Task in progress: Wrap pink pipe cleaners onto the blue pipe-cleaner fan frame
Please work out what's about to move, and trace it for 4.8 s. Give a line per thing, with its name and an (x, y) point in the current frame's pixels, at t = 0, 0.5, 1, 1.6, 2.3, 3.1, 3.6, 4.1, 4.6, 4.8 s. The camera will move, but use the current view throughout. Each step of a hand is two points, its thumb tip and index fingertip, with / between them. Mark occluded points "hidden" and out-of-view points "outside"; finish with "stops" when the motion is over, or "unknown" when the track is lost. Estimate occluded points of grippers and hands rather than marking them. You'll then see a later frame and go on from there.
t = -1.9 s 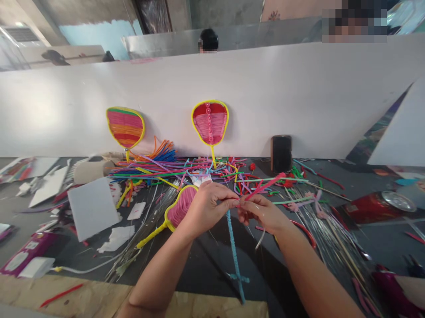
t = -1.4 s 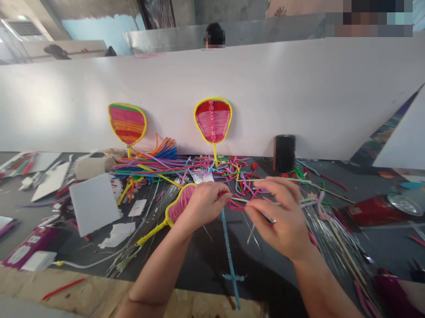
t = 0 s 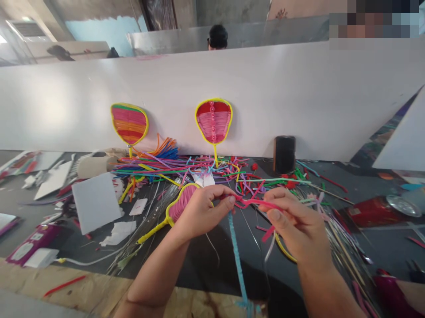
blue pipe-cleaner and wire fan frame: (236, 254) (232, 261) (232, 248) (226, 237) (234, 242) (252, 260) (237, 252) (250, 245) (238, 251) (239, 237)
pink pipe cleaner: (262, 204) (255, 197) (242, 216) (250, 196) (242, 219) (251, 197) (247, 208) (254, 205) (253, 205) (257, 202)
left hand: (235, 198)/(239, 206) (238, 211)/(243, 216) (237, 199)/(233, 204) (225, 186)/(225, 193) (229, 194)/(231, 199) (249, 214)/(246, 214) (242, 197)/(239, 206) (243, 200)/(238, 193) (248, 200)/(242, 199) (233, 187)/(238, 189)
right hand: (266, 211)/(259, 209) (264, 188)/(261, 198) (237, 210)/(241, 223) (265, 192)/(258, 189) (256, 228)/(249, 226) (253, 193)/(252, 203) (260, 188)/(253, 180) (255, 193)/(248, 191) (247, 198)/(244, 198) (253, 191)/(251, 191)

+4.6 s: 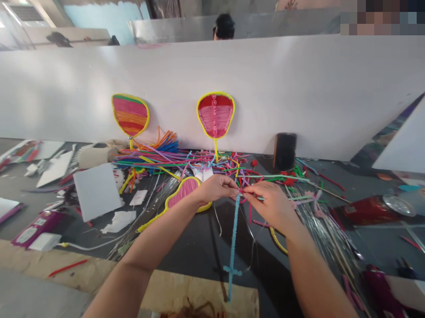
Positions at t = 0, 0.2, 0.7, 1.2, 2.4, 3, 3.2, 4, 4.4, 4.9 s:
blue pipe-cleaner and wire fan frame: (234, 242) (235, 228) (220, 224) (218, 238) (227, 253) (227, 250) (227, 250) (225, 247) (224, 253) (223, 258)
pink pipe cleaner: (250, 200) (254, 197) (247, 185) (238, 197) (242, 203) (242, 203) (243, 203) (242, 198) (241, 204) (240, 205)
left hand: (245, 194)/(240, 193) (231, 181)/(237, 183) (222, 215)/(228, 213) (222, 234)/(224, 224) (243, 284)/(228, 261) (241, 278)/(229, 258) (243, 279)/(230, 259) (217, 238)/(219, 232) (218, 236)/(213, 238) (212, 246)/(211, 246)
right hand: (245, 193)/(242, 192) (251, 186)/(249, 186) (263, 177)/(260, 168) (242, 232)/(232, 225) (253, 241)/(243, 238) (250, 238)/(240, 237) (250, 238)/(240, 238) (237, 242)/(237, 247) (237, 247)/(236, 250) (240, 258)/(237, 254)

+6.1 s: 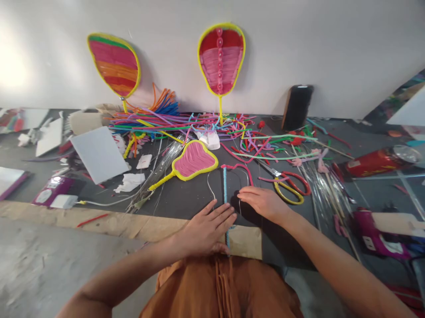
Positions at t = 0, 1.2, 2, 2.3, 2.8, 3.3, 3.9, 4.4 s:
blue pipe-cleaner and wire fan frame: (226, 200) (227, 202) (227, 201) (229, 202) (235, 198) (231, 197) stops
left hand: (231, 253)/(236, 217) (235, 256)/(238, 219) (234, 258)/(238, 220) (231, 252)/(238, 224) (222, 221)/(232, 217) (238, 220)/(240, 220) (240, 222)/(241, 218) (241, 214)/(250, 201)
right hand: (246, 197)/(237, 198) (248, 208)/(238, 207) (243, 215)/(242, 218) (247, 218)/(243, 218) (265, 211)/(257, 208) (250, 218)/(244, 217) (254, 215)/(246, 211) (251, 214)/(247, 211)

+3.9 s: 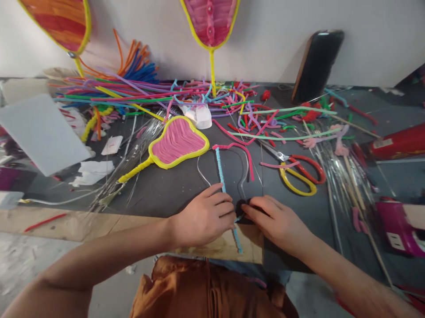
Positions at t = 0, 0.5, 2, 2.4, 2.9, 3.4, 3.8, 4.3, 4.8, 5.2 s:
blue pipe-cleaner and wire fan frame: (224, 189) (225, 187) (225, 188) (225, 187) (227, 194) (219, 206) (219, 204) (219, 207) (218, 206) (204, 211)
pink pipe cleaner: (244, 148) (244, 146) (241, 147) (242, 146) (243, 148) (244, 155) (245, 154) (245, 156) (245, 156) (241, 164)
left hand: (234, 223)/(235, 216) (236, 211)/(247, 193) (235, 213)/(247, 197) (235, 211)/(250, 196) (223, 222)/(224, 218) (211, 237)/(213, 232) (206, 230)/(210, 233) (212, 230)/(213, 234) (211, 231)/(212, 232) (194, 248)/(204, 245)
right hand: (252, 212)/(242, 207) (248, 211)/(243, 206) (247, 208)/(245, 207) (253, 208)/(247, 205) (252, 223)/(242, 217) (237, 234)/(228, 231) (238, 232)/(230, 237) (236, 235)/(227, 235) (247, 230)/(238, 226) (250, 224)/(234, 220)

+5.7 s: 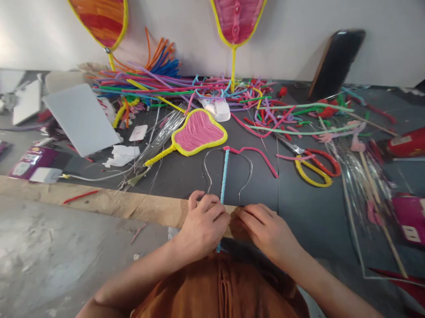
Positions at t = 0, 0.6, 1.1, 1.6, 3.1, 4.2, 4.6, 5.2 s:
blue pipe-cleaner and wire fan frame: (223, 192) (223, 189) (221, 196) (222, 193) (227, 203) (253, 140) (256, 140) (251, 139)
pink pipe cleaner: (257, 151) (257, 150) (267, 167) (268, 167) (270, 167) (303, 84) (307, 90) (298, 89)
left hand: (223, 218)/(227, 221) (224, 219)/(225, 221) (220, 226)/(223, 226) (220, 225)/(227, 227) (206, 200)/(209, 203) (262, 176)/(254, 160) (261, 165)/(248, 167) (260, 161)/(245, 165)
right hand: (244, 219)/(236, 215) (245, 214)/(234, 214) (247, 202)/(238, 205) (246, 201)/(238, 206) (267, 194)/(265, 183) (275, 155)/(271, 155) (275, 152)/(270, 157) (272, 150)/(263, 152)

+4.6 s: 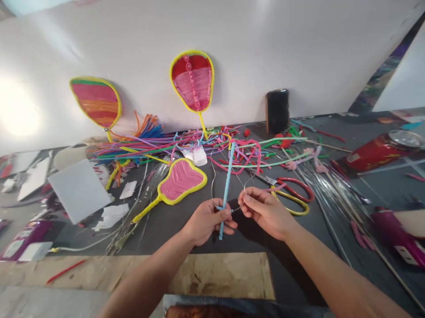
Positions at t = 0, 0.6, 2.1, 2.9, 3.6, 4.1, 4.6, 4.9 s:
pink pipe cleaner: (253, 144) (248, 143) (255, 147) (240, 148) (232, 141) (236, 144) (237, 144) (234, 142)
right hand: (243, 198)/(243, 200) (242, 195)/(237, 195) (243, 191)/(243, 199) (242, 194)/(240, 202) (232, 204)/(235, 212) (234, 202)/(235, 209) (231, 204)/(235, 210) (236, 200)/(237, 204)

